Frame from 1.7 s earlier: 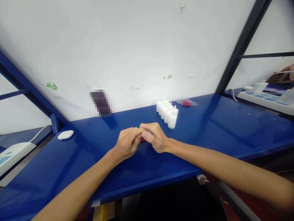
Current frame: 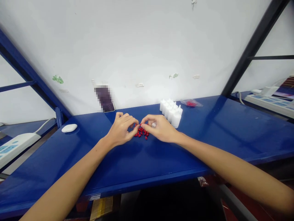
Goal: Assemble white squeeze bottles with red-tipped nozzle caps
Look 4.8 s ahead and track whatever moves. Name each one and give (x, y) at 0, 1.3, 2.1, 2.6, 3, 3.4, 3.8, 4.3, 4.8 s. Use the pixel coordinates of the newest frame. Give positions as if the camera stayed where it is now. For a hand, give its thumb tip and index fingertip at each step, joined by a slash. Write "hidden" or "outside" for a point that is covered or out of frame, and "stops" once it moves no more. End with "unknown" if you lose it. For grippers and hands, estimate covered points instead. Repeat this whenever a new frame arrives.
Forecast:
stack of white nozzle caps: (153, 125) hidden (144, 151) (152, 133) (154, 132) (151, 130) (153, 128) (152, 126) hidden
left hand: (139, 126)/(138, 127) (147, 131)/(150, 130) (120, 118)/(118, 117) (137, 137)/(134, 135) (135, 133)/(133, 135) (139, 122)/(142, 121) (144, 124)/(147, 123) (147, 127)/(150, 128) (145, 126)/(148, 126)
right hand: (142, 126)/(142, 127) (144, 129)/(140, 123) (141, 158)/(133, 163) (143, 140)/(153, 147) (146, 124)/(154, 135) (145, 121)/(148, 129) (148, 119)/(150, 128) (145, 122)/(146, 124) (145, 120)/(145, 125)

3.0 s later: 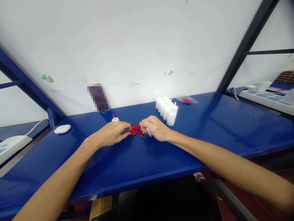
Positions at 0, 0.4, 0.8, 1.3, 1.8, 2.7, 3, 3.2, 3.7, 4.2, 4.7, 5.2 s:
stack of white nozzle caps: (148, 131) (144, 128) (146, 127) (146, 124) hidden hidden hidden (146, 132) (149, 124) (149, 126) (148, 128) (147, 130)
white nozzle cap with red tip: hidden hidden hidden hidden hidden hidden hidden hidden (112, 111) (113, 114) (114, 117) (114, 117)
left hand: (130, 132)/(128, 134) (133, 121)/(136, 120) (138, 123)/(141, 122) (141, 126)/(144, 127) (139, 125)/(142, 125) (144, 130)/(145, 128) (145, 131)/(145, 129) (146, 130)/(145, 130) (109, 108)/(109, 109) (118, 115)/(120, 111) (141, 137)/(140, 139) (143, 130)/(142, 129)
right hand: (140, 123)/(148, 134) (138, 119)/(141, 127) (142, 118)/(143, 127) (138, 120)/(140, 122) (138, 119)/(139, 124) (140, 127)/(136, 123) (139, 128)/(136, 124) (139, 121)/(134, 119) (135, 126)/(141, 123) (144, 122)/(140, 125) (140, 116)/(146, 128) (141, 121)/(142, 132)

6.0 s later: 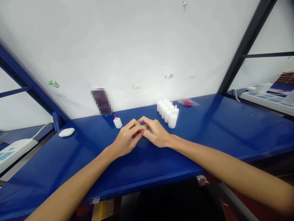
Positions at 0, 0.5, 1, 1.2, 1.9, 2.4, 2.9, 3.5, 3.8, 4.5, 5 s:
stack of white nozzle caps: (172, 121) (172, 121) (172, 121) (172, 121) (174, 121) (170, 129) hidden hidden hidden hidden hidden
white nozzle cap: hidden hidden hidden hidden hidden (163, 136) (163, 136) (163, 136) (163, 136) (172, 136) (165, 145)
white nozzle cap: hidden hidden hidden hidden hidden (174, 184) hidden hidden hidden (152, 144) (148, 140)
left hand: (143, 132)/(146, 132) (111, 112)/(109, 112) (116, 115)/(114, 116) (108, 111)/(109, 113) (135, 136)/(134, 135) (137, 136)/(138, 133) unknown
right hand: (141, 132)/(138, 128) (139, 130)/(136, 127) (170, 105)/(165, 100) (175, 102)/(172, 99) (170, 115)/(174, 119) (167, 127)/(170, 131) (174, 123)/(173, 127) (179, 126)/(174, 120) (180, 129)/(170, 125) (176, 141)/(175, 136) (169, 150)/(163, 142)

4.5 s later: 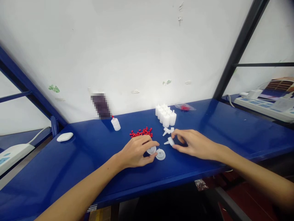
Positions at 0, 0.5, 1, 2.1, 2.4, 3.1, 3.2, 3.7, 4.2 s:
white nozzle cap: (170, 141) (164, 151) (152, 138) (160, 145) (157, 145) hidden hidden hidden hidden
white nozzle cap: (151, 149) (147, 145) (137, 136) (145, 143) (147, 145) hidden hidden hidden hidden
left hand: (156, 154)/(158, 146) (153, 150)/(152, 142) (139, 137)/(144, 134) (154, 148)/(155, 147) (150, 145)/(155, 136) (157, 153)/(153, 138) (155, 153)/(153, 138) (158, 154)/(157, 143) (162, 150)/(159, 148)
right hand: (174, 146)/(173, 141) (168, 155)/(161, 147) (151, 143)/(152, 134) (160, 147)/(158, 144) (159, 150)/(156, 143) (151, 153)/(147, 144) (152, 151)/(147, 141) (154, 153)/(150, 142) (155, 144)/(150, 132)

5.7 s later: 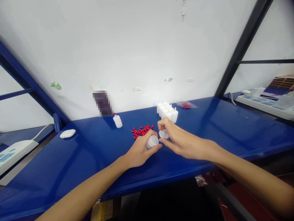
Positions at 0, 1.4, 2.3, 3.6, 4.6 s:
stack of white nozzle caps: (153, 142) (154, 142) (152, 139) (158, 144) (156, 127)
white nozzle cap: hidden (173, 129) (164, 137) hidden hidden
left hand: (163, 145)/(159, 142) (163, 147)/(159, 144) (152, 143)/(152, 138) (160, 154)/(160, 138) (134, 138)/(137, 139)
right hand: (165, 139)/(161, 134) (173, 134)/(167, 123) (165, 140)/(160, 136) (153, 142)/(160, 150) (155, 117)/(151, 128)

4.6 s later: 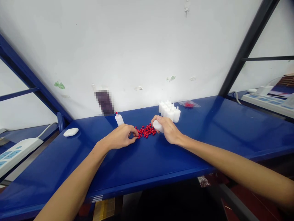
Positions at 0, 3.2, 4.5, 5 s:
stack of white nozzle caps: (158, 126) (152, 132) (157, 136) (157, 133)
right hand: (157, 116)/(153, 127) (149, 125)/(153, 135) (148, 137)/(160, 140) (147, 133)/(155, 138)

